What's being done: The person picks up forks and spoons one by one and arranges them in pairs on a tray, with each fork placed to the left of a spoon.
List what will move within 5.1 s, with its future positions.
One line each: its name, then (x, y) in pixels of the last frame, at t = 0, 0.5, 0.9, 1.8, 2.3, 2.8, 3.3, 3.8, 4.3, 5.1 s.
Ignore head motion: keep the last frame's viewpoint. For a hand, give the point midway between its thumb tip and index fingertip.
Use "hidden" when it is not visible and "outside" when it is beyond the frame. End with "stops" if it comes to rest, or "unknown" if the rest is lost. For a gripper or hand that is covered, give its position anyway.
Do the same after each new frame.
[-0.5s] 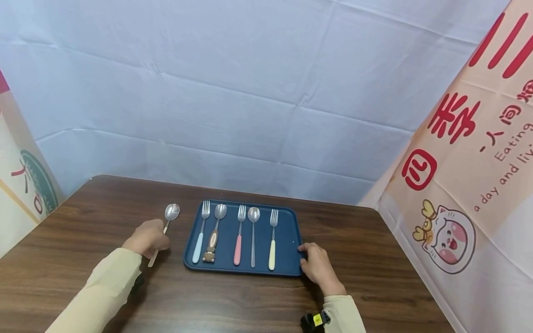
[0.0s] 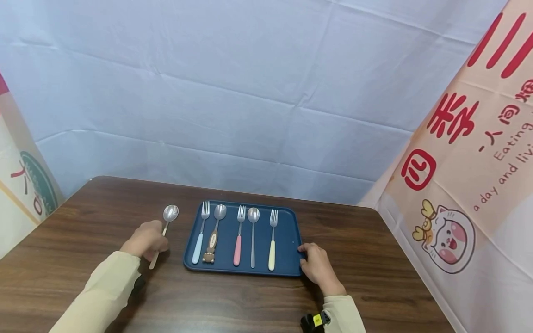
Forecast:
metal spoon with pale gold handle: (162, 237) (163, 234) (163, 233) (184, 232) (199, 233) (215, 235) (229, 237) (242, 239) (255, 242) (278, 247)
left hand: (166, 244) (166, 240) (166, 241) (189, 240) (204, 240) (220, 242) (235, 243) (248, 247) (260, 249) (285, 253)

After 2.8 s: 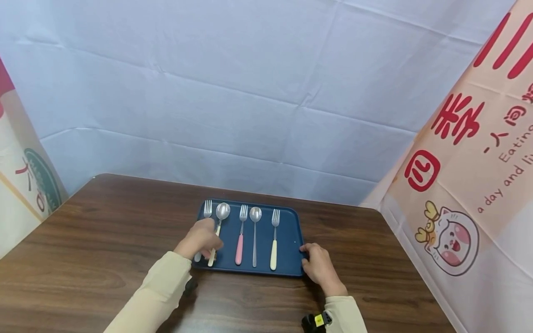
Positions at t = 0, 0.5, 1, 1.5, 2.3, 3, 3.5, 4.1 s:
metal spoon with pale gold handle: (217, 234) (231, 236) (244, 238) (257, 241) (279, 246) (287, 247) (289, 245) (289, 242)
left hand: (222, 241) (237, 242) (249, 246) (262, 249) (287, 253) (297, 253) (300, 251) (299, 246)

